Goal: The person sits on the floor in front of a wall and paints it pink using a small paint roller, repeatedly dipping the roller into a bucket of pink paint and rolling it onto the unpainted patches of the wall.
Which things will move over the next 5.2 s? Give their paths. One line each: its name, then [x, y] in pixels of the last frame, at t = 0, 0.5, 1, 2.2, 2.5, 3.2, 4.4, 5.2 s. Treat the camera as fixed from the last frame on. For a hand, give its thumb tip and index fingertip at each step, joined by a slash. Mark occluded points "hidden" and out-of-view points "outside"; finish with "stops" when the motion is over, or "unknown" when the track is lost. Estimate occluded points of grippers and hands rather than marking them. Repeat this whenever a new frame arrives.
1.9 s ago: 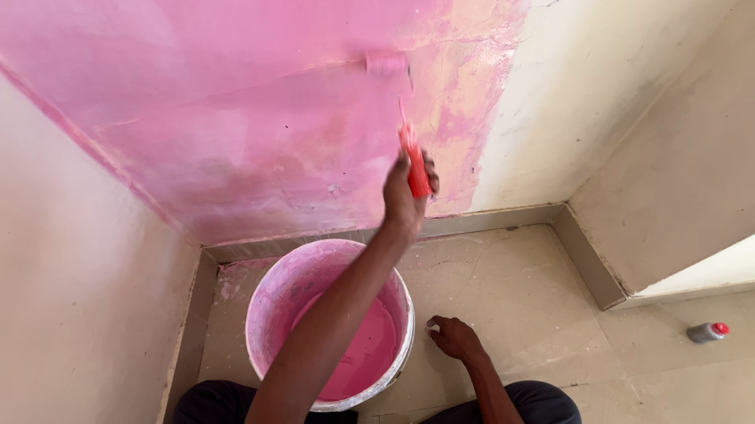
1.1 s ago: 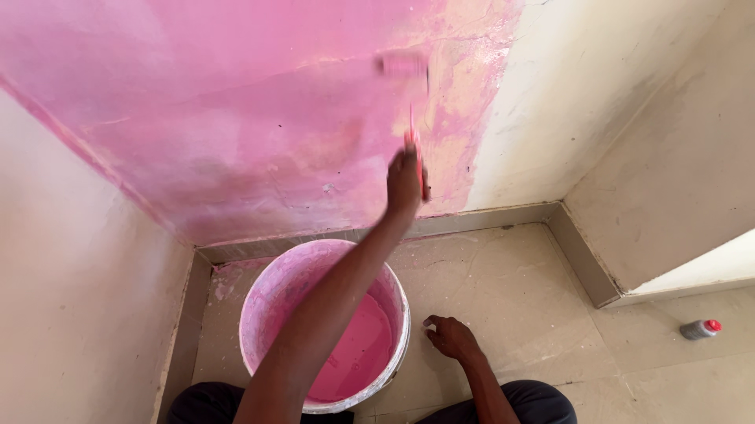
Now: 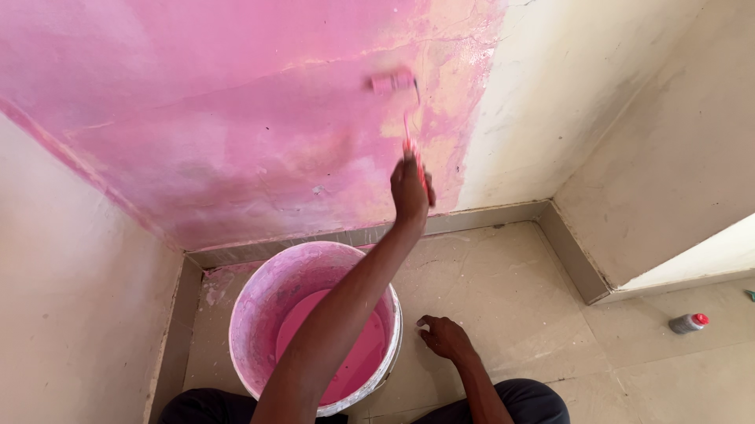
small paint roller with red handle: [407, 132] [401, 82] [410, 103] [391, 34] [379, 83] [396, 7] [383, 15] [415, 38]
left hand: [407, 149]/[423, 167] [403, 109]/[421, 131] [411, 123]/[425, 146] [388, 53]/[406, 78] [379, 106]/[393, 126] [378, 0]/[411, 24] [392, 49]/[410, 67] [424, 76]/[436, 95]
right hand: [420, 332]/[419, 325] [420, 331]/[419, 324] [420, 332]/[419, 324] [417, 331]/[416, 324] [417, 320]/[416, 309] [389, 82]/[392, 27] [376, 97]/[378, 52] [402, 118]/[406, 78]

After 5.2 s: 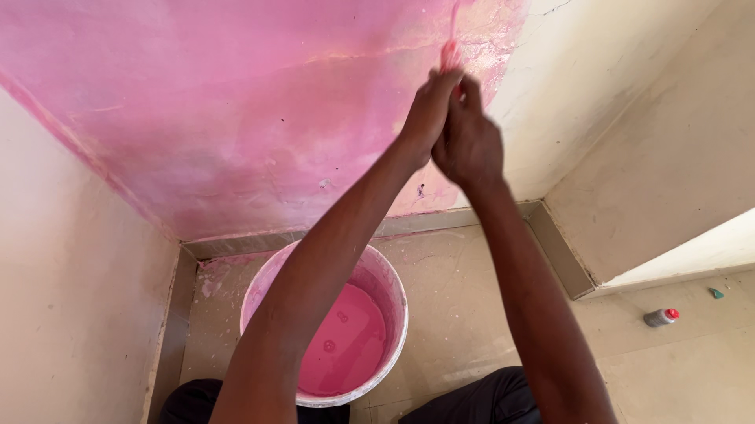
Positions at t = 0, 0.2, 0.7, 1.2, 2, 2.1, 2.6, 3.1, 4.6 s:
small paint roller with red handle: [451, 41] [453, 63] [441, 156] [502, 10] [475, 87] [493, 39] [446, 151] [472, 119] [445, 175]
left hand: [454, 78]/[462, 97] [455, 97]/[463, 115] [449, 180]/[454, 190] [503, 42]/[508, 64] [478, 116]/[482, 129] [492, 68]/[497, 86] [447, 169]/[459, 178] [453, 177]/[458, 181] [278, 237]/[272, 240]
right hand: [436, 118]/[442, 80] [437, 135]/[447, 100] [441, 210]/[446, 186] [484, 91]/[491, 57] [460, 157]/[473, 125] [474, 117]/[486, 80] [442, 199]/[466, 161] [469, 162]/[487, 136] [441, 207]/[458, 183]

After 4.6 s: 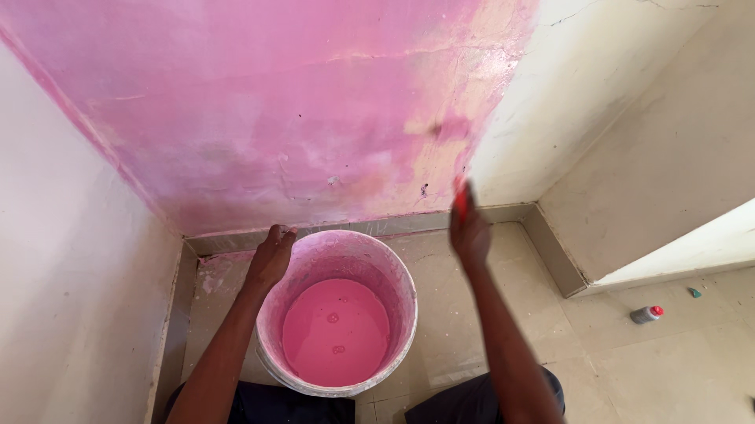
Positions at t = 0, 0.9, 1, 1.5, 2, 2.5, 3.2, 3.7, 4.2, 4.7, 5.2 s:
small paint roller with red handle: [458, 172] [442, 145] [434, 175] [434, 163] [427, 186] [429, 146] [419, 195] [424, 143] [421, 160] [413, 201] [433, 106]
right hand: [453, 202]/[470, 179] [439, 180]/[454, 155] [432, 208]/[445, 185] [430, 196]/[445, 173] [427, 215]/[439, 192] [426, 183]/[443, 158] [431, 211]/[414, 216] [442, 171]/[421, 174] [434, 182]/[414, 185] [426, 211]/[410, 220] [448, 138]/[425, 144]

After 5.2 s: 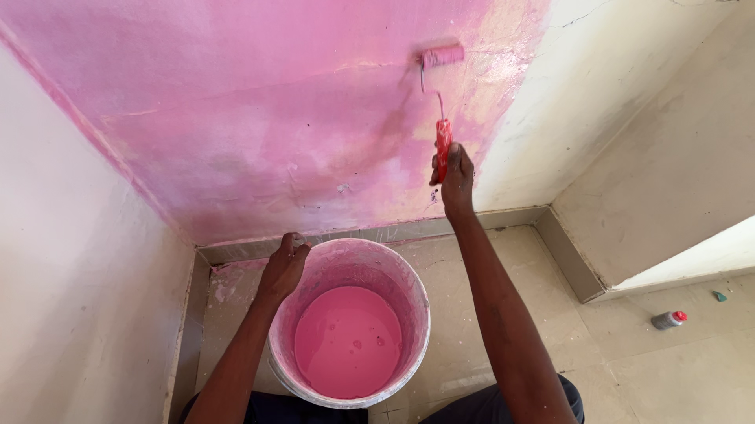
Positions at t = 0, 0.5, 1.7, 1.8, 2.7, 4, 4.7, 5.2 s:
small paint roller with red handle: [442, 113] [428, 235] [464, 186] [454, 204] [432, 231] [351, 300] [312, 314] [329, 338]
left hand: [309, 243]/[298, 238] [310, 242]/[297, 236] [310, 243]/[297, 236] [310, 243]/[297, 236] [308, 242]/[295, 233] [288, 240]/[287, 237] stops
right hand: [458, 145]/[435, 152] [436, 241]/[422, 253] [460, 202]/[457, 223] [452, 216]/[447, 232] [438, 253]/[449, 253] [360, 303]/[361, 301] [319, 317]/[322, 309] [347, 351]/[350, 341]

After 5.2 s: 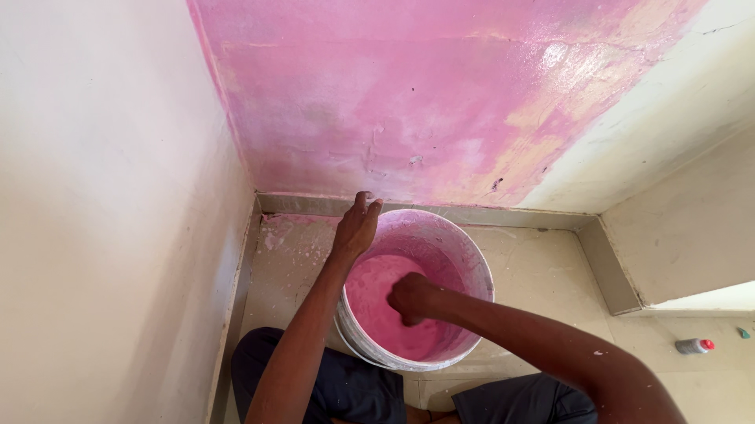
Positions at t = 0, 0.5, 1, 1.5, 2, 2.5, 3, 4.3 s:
small paint roller with red handle: [393, 302] [412, 282] [448, 285] [490, 285] [495, 284] [493, 282] [500, 271] [467, 249]
right hand: [410, 316]/[413, 308] [422, 295]/[425, 290] [474, 296]/[477, 303] [514, 307]/[505, 311] [517, 306]/[516, 300] [517, 303]/[516, 297] [523, 291]/[532, 295] [488, 268]/[495, 271]

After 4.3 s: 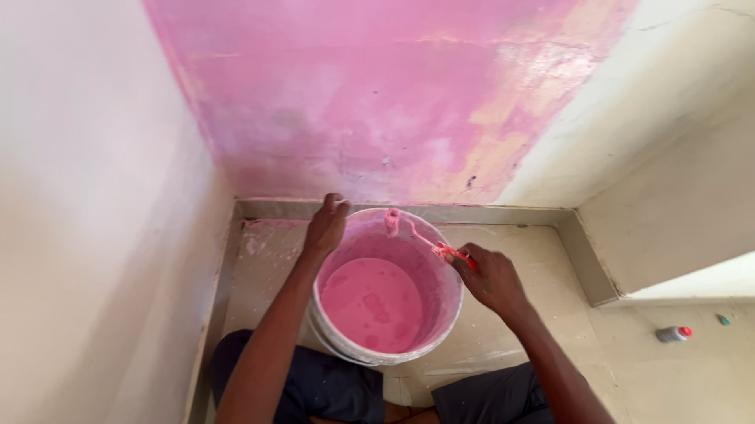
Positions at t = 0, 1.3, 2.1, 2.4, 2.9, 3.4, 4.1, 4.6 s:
small paint roller with red handle: [429, 243] [488, 177] [481, 201] [472, 222] [478, 203] [462, 215] [505, 181] [499, 209]
left hand: [347, 199]/[339, 196] [358, 205]/[347, 200] [359, 205]/[347, 200] stops
right hand: [448, 260]/[457, 262] [484, 204]/[497, 191] [474, 219]/[490, 206] [463, 236]/[477, 224] [473, 223]/[484, 210] [457, 233]/[468, 221] [497, 202]/[511, 193] [493, 228]/[507, 218]

